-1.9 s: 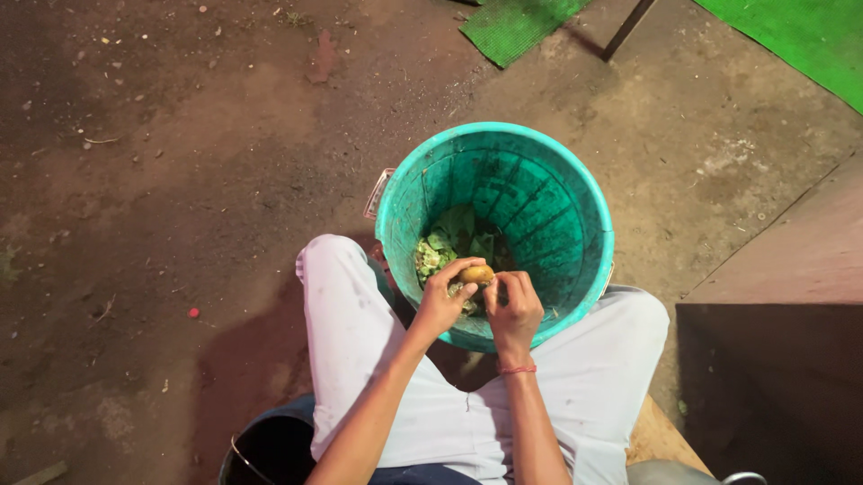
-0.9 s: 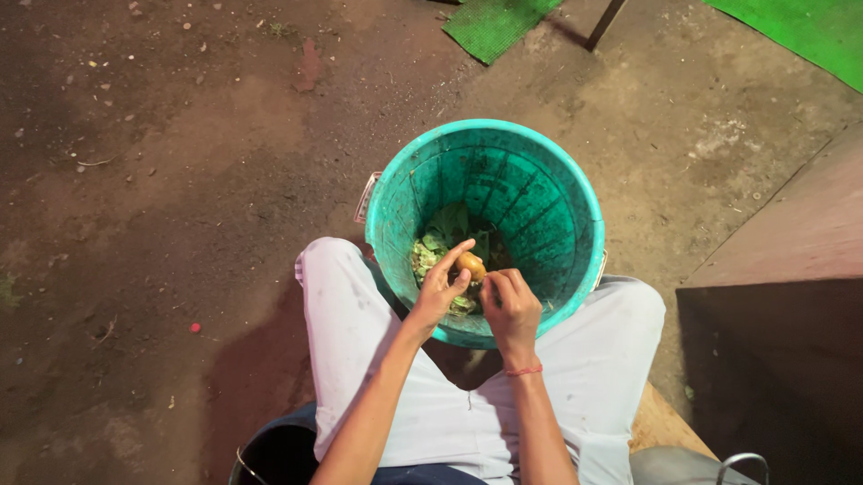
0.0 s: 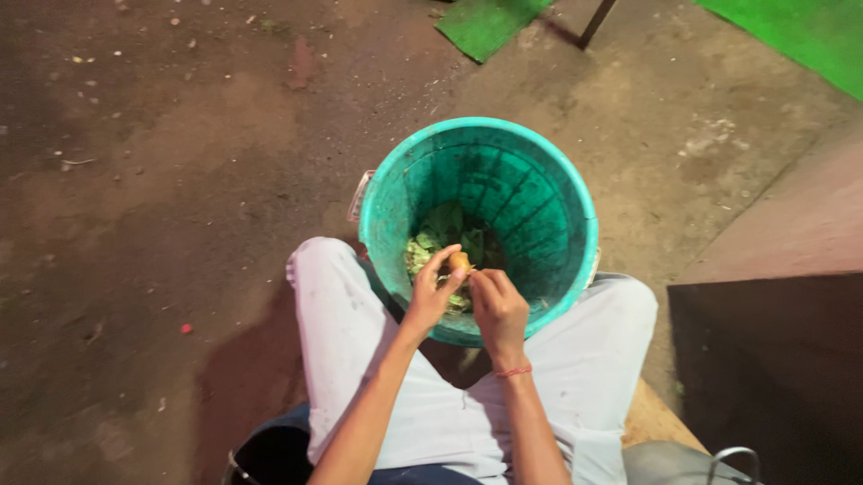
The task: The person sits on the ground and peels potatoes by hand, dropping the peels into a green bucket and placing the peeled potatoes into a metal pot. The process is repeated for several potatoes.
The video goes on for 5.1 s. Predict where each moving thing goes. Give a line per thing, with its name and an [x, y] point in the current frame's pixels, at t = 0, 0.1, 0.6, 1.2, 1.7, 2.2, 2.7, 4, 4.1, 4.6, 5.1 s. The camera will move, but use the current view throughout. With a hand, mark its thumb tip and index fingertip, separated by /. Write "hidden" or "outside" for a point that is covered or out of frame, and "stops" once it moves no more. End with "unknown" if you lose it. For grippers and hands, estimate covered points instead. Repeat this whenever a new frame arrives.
left hand: [463, 272]/[459, 250] [462, 272]/[458, 249] [462, 273]/[457, 249] [450, 270]/[450, 252] [447, 264]/[448, 248] [461, 273]/[457, 255] [451, 269]/[455, 254] [440, 270]/[455, 260] [441, 271]/[458, 263] [432, 262]/[452, 257] [447, 266]/[450, 258]

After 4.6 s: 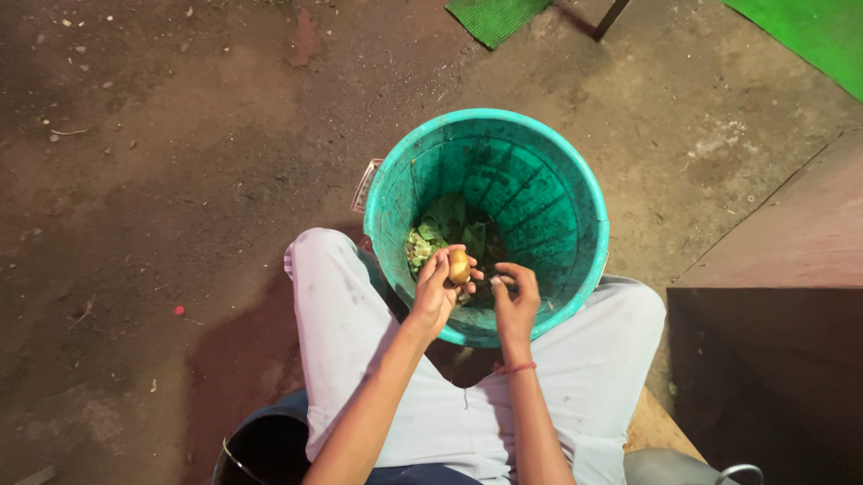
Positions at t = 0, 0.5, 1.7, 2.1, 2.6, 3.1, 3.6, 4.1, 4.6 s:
right hand: [495, 280]/[499, 268] [470, 282]/[472, 275] [503, 276]/[499, 278] [515, 273]/[511, 275] [469, 280]/[471, 274] [491, 273]/[489, 274] [471, 280]/[476, 273] [493, 281]/[501, 259] [472, 279]/[474, 276]

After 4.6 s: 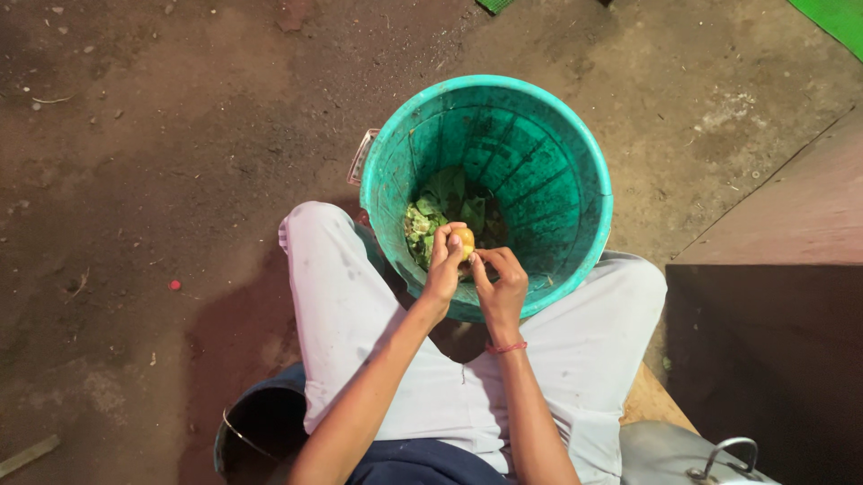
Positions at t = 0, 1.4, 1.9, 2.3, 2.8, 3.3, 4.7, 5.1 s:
left hand: [457, 237]/[462, 229] [473, 241]/[469, 234] [453, 227]/[473, 238] [461, 233]/[469, 251] [469, 240]/[483, 233] [469, 241]/[482, 229] [437, 223]/[458, 231] [471, 225]/[487, 231]
right hand: [473, 255]/[476, 252] [470, 261]/[474, 257] [493, 247]/[493, 240] [470, 259]/[471, 249] [502, 248]/[507, 240] [491, 257]/[492, 254] [493, 253]/[494, 249] [477, 258]/[502, 232]

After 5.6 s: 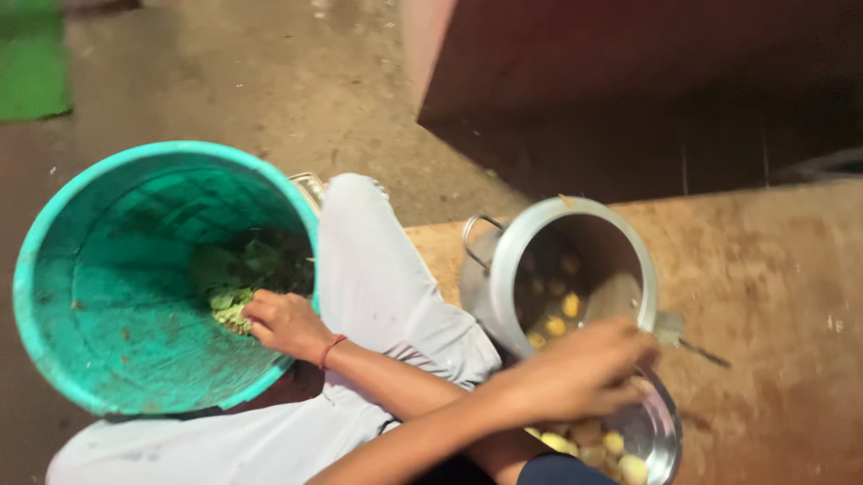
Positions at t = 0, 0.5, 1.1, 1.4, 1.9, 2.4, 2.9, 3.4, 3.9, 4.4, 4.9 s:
small boiled potato: hidden hidden hidden hidden [443, 99] [232, 321] [232, 319] [219, 319] [230, 315] [226, 325] [217, 332]
left hand: [637, 401]/[644, 370] [638, 479]/[678, 462] [526, 322]/[528, 309] [565, 301]/[568, 296] [465, 106]/[471, 76] [216, 327]/[222, 298] [237, 319]/[225, 302] [205, 327]/[219, 304] [217, 317]/[225, 305] [210, 320]/[224, 309] [195, 327]/[207, 322]
right hand: [252, 322]/[249, 319] [252, 310]/[252, 307] [263, 306]/[264, 307] [265, 299]/[269, 300] [277, 281]/[279, 284] [265, 273]/[261, 266] [217, 332]/[215, 326] [259, 289]/[254, 278] [232, 320]/[232, 318] [222, 331]/[213, 327] [265, 289]/[258, 281]

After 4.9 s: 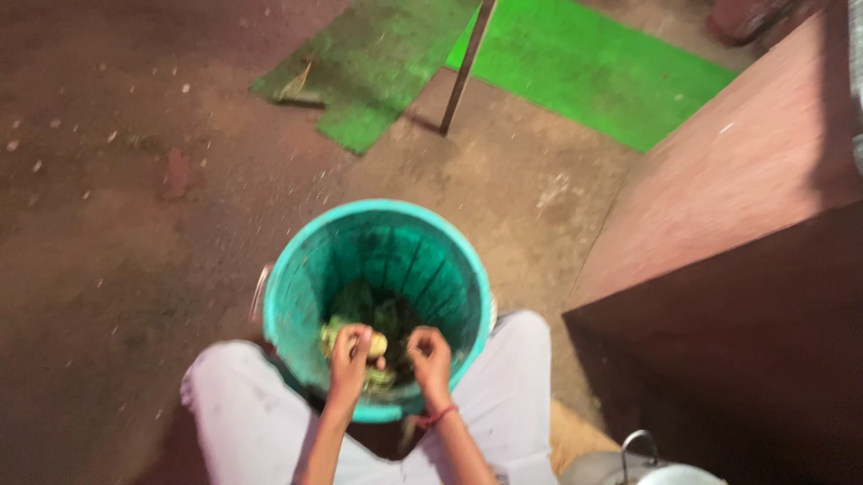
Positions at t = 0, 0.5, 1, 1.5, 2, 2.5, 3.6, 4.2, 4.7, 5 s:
left hand: [367, 330]/[371, 332] [389, 329]/[385, 332] [381, 325]/[381, 329] [391, 334]/[388, 332] [373, 326]/[396, 324] [386, 333]/[393, 329] [395, 340]/[389, 325] [388, 330]/[385, 319] [375, 325]/[389, 315] [387, 331]/[391, 315]
right hand: [410, 339]/[409, 330] [392, 347]/[394, 341] [400, 340]/[400, 333] [392, 349]/[394, 346] [398, 343]/[398, 333] [390, 344]/[391, 341] [413, 332]/[408, 331] [399, 341]/[400, 336] [406, 344]/[405, 336] [393, 348]/[396, 345]

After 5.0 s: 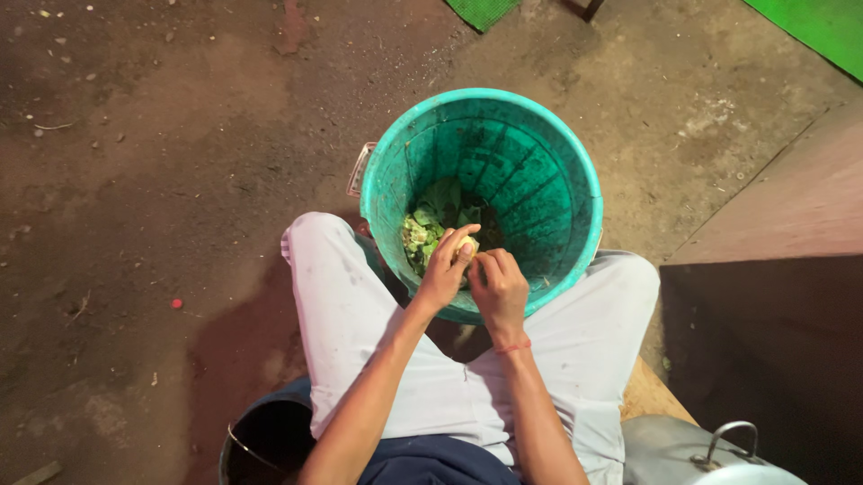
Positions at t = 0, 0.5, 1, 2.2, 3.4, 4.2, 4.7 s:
small boiled potato: [467, 248] [460, 252] [444, 249] hidden hidden hidden hidden
small boiled potato: hidden hidden hidden hidden outside [467, 216] [450, 221]
left hand: [470, 244]/[476, 229] [457, 239]/[473, 237] [437, 232]/[453, 234] outside outside [473, 202]/[468, 197] [450, 209]/[451, 203]
right hand: [474, 263]/[478, 261] [475, 265]/[485, 243] [486, 264]/[502, 240] [494, 269]/[495, 258] [492, 269]/[490, 260] [542, 268]/[547, 253] outside

